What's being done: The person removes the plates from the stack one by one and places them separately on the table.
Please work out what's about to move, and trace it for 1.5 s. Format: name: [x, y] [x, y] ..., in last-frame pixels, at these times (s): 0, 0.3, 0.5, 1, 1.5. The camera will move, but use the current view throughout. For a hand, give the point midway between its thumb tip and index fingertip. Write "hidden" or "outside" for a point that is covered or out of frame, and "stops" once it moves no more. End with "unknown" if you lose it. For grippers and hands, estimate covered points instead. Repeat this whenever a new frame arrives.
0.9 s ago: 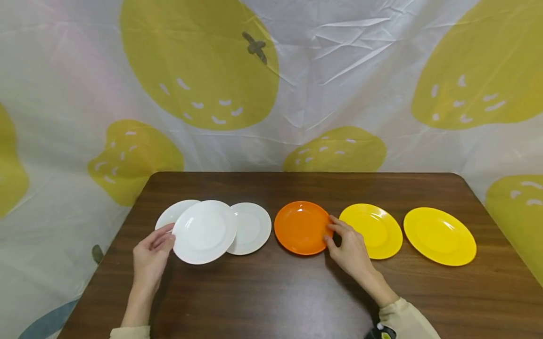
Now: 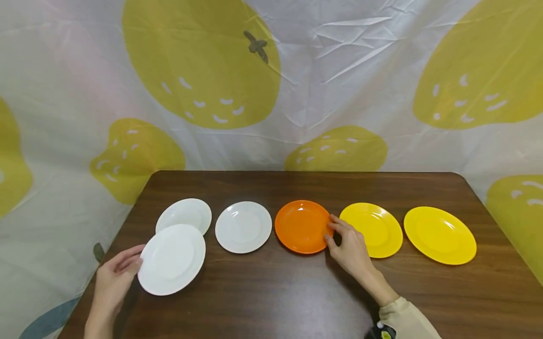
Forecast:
white plate: [171, 259] [168, 273] [166, 280] [162, 288] [163, 287]
left hand: [153, 247] [151, 255] [151, 260] [149, 264] [149, 259]

